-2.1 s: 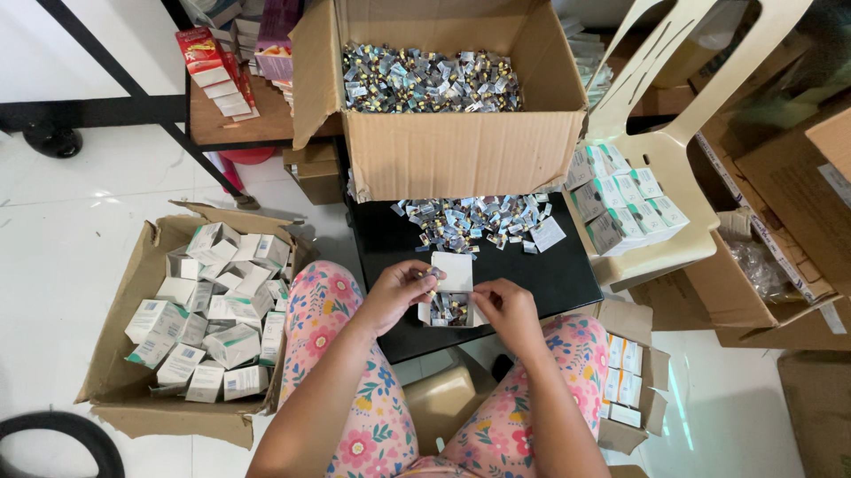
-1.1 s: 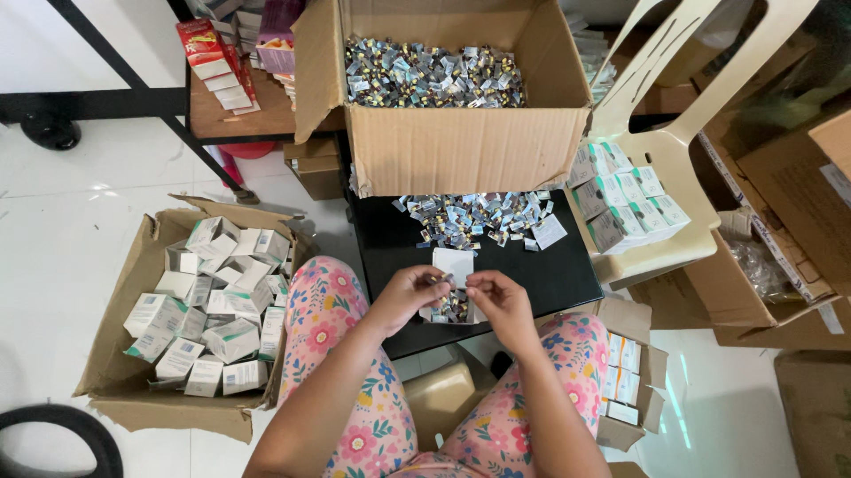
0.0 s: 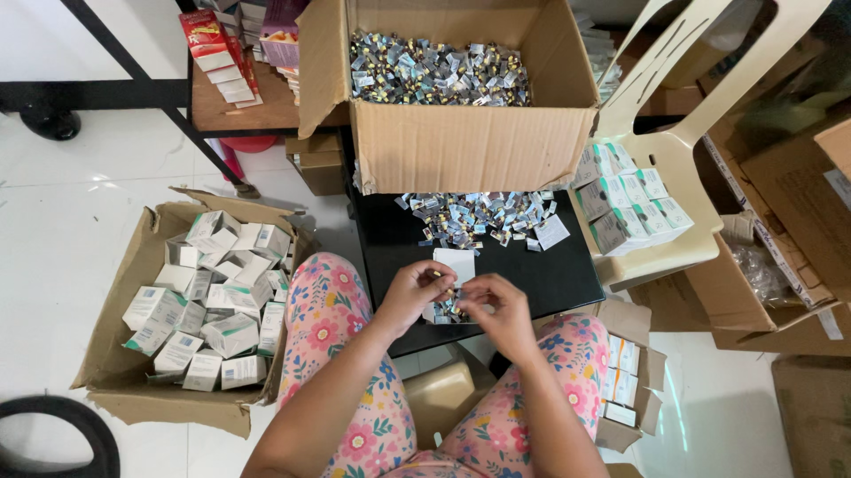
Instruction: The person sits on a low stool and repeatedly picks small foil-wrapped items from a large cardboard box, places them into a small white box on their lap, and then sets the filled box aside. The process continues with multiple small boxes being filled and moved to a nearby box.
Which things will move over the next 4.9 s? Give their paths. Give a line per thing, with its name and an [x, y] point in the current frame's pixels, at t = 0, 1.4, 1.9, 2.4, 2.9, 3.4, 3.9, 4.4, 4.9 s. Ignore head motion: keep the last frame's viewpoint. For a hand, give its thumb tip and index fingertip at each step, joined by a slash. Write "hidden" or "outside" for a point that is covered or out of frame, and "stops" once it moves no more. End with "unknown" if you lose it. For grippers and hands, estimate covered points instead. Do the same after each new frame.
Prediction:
foil-wrapped capsule: hidden hidden hidden hidden hidden hidden [437, 226] [427, 236] [442, 265]
foil-wrapped capsule: hidden hidden hidden hidden hidden hidden [479, 230] [488, 237] [474, 285]
left hand: [449, 280]/[453, 278] [438, 272]/[441, 268] [458, 302]/[455, 306] [461, 288]/[462, 270] [440, 261]/[439, 245] [437, 243]/[443, 222] [438, 232]/[436, 222] [434, 236]/[430, 227] [440, 273]/[437, 264]
right hand: [462, 300]/[465, 288] [466, 303]/[470, 296] [463, 304]/[460, 290] [465, 296]/[464, 275] [470, 302]/[472, 282] [465, 241]/[467, 224] [478, 235]/[481, 225] [485, 241]/[487, 230] [472, 295]/[469, 276]

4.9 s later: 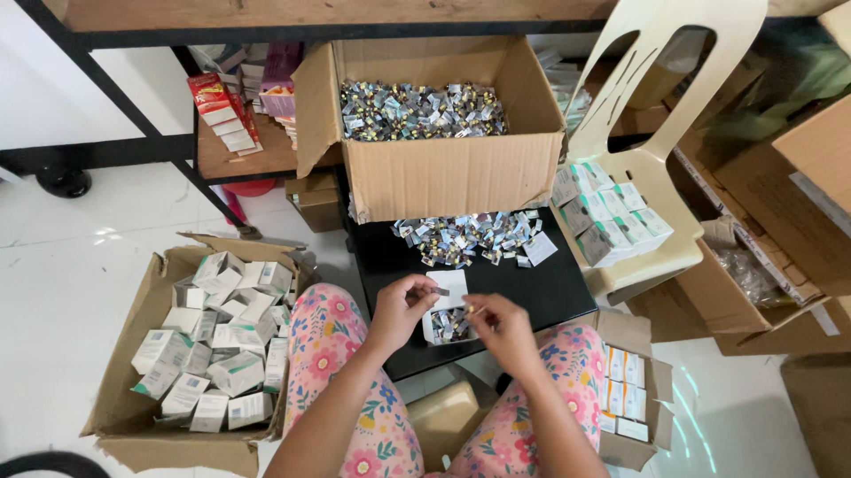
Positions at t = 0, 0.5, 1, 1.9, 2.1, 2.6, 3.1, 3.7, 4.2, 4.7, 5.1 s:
foil-wrapped capsule: hidden hidden hidden hidden [466, 260] [476, 303] [459, 328] hidden hidden hidden hidden
foil-wrapped capsule: hidden hidden hidden hidden hidden [437, 255] [432, 256] [453, 317] hidden hidden hidden
foil-wrapped capsule: hidden hidden hidden hidden hidden hidden hidden hidden hidden [468, 263] [486, 269]
left hand: [436, 298]/[434, 290] [442, 307]/[444, 297] [455, 329]/[464, 309] [427, 269]/[437, 255] [428, 270]/[434, 263] [431, 269]/[438, 263] [431, 264]/[433, 253] [452, 319]/[463, 314] [439, 271]/[442, 247] [433, 268]/[437, 263] [429, 256]/[426, 250]
right hand: [468, 318]/[464, 299] [468, 314]/[468, 306] [482, 306]/[480, 300] [459, 267]/[458, 261] [468, 262]/[469, 255] [476, 309]/[471, 297] [464, 334]/[463, 320] [483, 312]/[485, 303] [469, 275]/[466, 252] [469, 270]/[471, 260] [481, 278]/[487, 269]

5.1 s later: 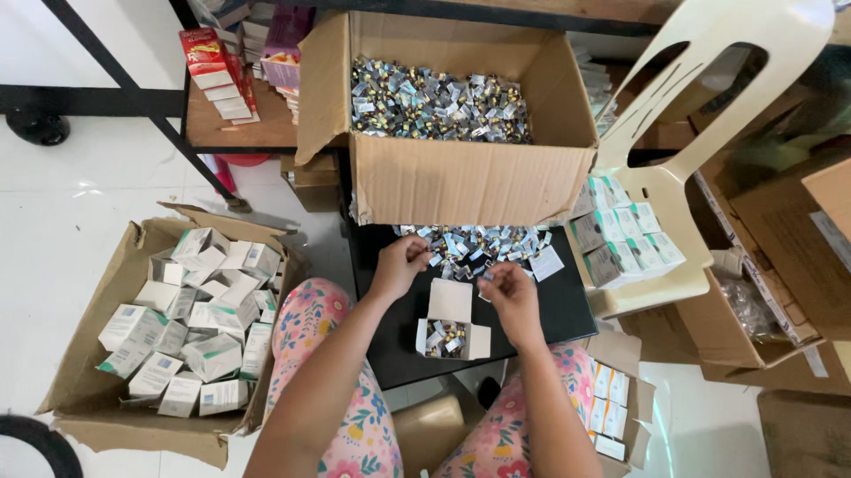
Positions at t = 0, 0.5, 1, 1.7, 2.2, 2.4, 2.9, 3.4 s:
foil-wrapped capsule: [428, 250] [443, 296] [451, 318] hidden hidden hidden hidden hidden
foil-wrapped capsule: [488, 275] [469, 318] [460, 329] hidden hidden hidden hidden hidden
foil-wrapped capsule: hidden hidden hidden hidden hidden hidden [473, 263] [485, 287]
left hand: [429, 254]/[426, 248] [445, 303]/[443, 294] [456, 320]/[454, 309] [457, 263]/[462, 258] [425, 278]/[431, 259] [439, 284]/[447, 266] [432, 266]/[443, 247] [432, 258]/[426, 239]
right hand: [482, 284]/[489, 275] [470, 316]/[478, 311] [465, 330]/[465, 318] [480, 302]/[480, 296] [473, 265]/[474, 253] [462, 278]/[462, 256] [472, 265]/[474, 257] [483, 290]/[485, 280]

